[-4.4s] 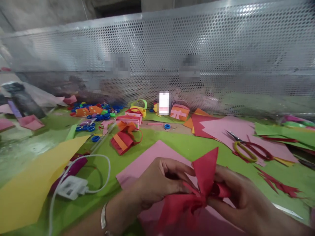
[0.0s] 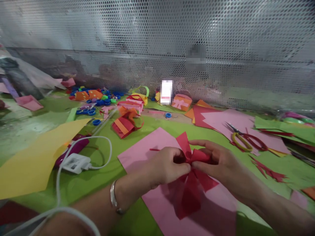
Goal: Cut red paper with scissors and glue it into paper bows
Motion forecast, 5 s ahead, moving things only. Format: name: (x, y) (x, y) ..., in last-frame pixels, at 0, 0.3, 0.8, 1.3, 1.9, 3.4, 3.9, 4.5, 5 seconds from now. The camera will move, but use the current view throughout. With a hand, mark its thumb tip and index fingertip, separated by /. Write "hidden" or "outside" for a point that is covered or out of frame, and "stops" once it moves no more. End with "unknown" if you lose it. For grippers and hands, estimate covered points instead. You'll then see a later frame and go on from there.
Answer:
red paper bow: (190, 164) (191, 164) (188, 163) (183, 159) (179, 162) (183, 163) (183, 161) (185, 165) (184, 163)
left hand: (190, 170)/(191, 168) (191, 169)/(194, 165) (184, 163)/(185, 166) (180, 160)/(183, 163) (178, 163)/(179, 167) (181, 171)/(179, 171) (180, 171)/(179, 170) (179, 177)/(182, 178) (182, 176)/(184, 173)
right hand: (192, 161)/(188, 144) (190, 162)/(186, 144) (197, 151)/(195, 137) (191, 162)/(186, 162) (192, 171)/(183, 165) (194, 166)/(186, 169) (193, 166)/(186, 170) (191, 171)/(191, 182) (194, 169)/(189, 174)

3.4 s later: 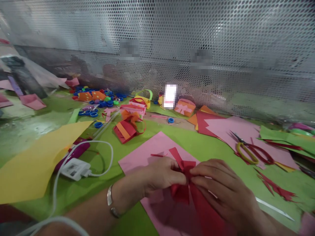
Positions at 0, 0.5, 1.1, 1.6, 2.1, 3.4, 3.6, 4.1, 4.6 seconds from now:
red paper bow: (187, 176) (187, 173) (189, 178) (188, 175) (193, 174) (214, 157) (210, 156) (196, 162) (197, 167)
left hand: (185, 185)/(183, 185) (184, 184)/(183, 184) (182, 191)/(185, 191) (186, 190)/(189, 187) (187, 191)/(196, 185) (210, 165)/(192, 154) (216, 164)/(202, 156) (203, 177)/(198, 170) unknown
right hand: (199, 181)/(191, 183) (198, 180)/(191, 184) (196, 185)/(196, 197) (199, 183)/(193, 188) (198, 190)/(192, 196) (216, 157)/(213, 162) (213, 159)/(210, 164) (202, 167)/(200, 172) (200, 165)/(200, 168)

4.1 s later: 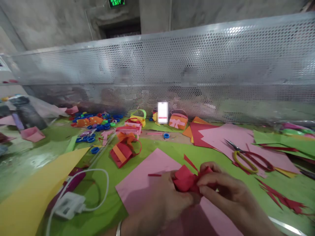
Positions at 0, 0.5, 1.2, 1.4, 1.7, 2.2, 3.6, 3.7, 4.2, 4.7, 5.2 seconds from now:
red paper bow: (193, 182) (193, 187) (197, 184) (196, 185) (195, 186) (198, 190) (193, 182) (193, 182) stops
right hand: (198, 187)/(197, 192) (195, 185)/(197, 188) (201, 187)/(202, 191) (202, 186)/(202, 190) (207, 197)/(201, 202) (206, 195)/(203, 199) (201, 189)/(202, 189) (202, 188)/(201, 188) (204, 191)/(199, 183) (202, 186)/(201, 191) (203, 183)/(202, 190)

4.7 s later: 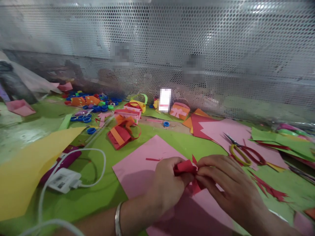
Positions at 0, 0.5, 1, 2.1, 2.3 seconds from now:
left hand: (190, 177)/(192, 175) (188, 177)/(188, 175) (190, 176)/(190, 175) (190, 184)/(186, 176) (190, 183)/(187, 176)

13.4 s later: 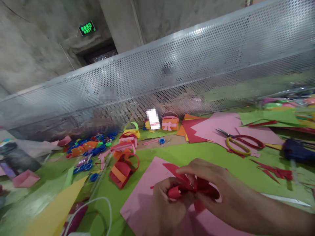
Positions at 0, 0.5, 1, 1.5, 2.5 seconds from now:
red paper bow: (191, 187) (189, 191) (190, 190) (190, 190) (195, 199)
left hand: (193, 195)/(191, 188) (191, 197)/(192, 193) (193, 192)/(193, 192) (201, 197)/(193, 189) (193, 193)/(194, 201)
right hand: (203, 192)/(183, 187) (199, 189)/(198, 194) (199, 186)/(202, 200) (195, 187)/(197, 197) (201, 197)/(196, 193)

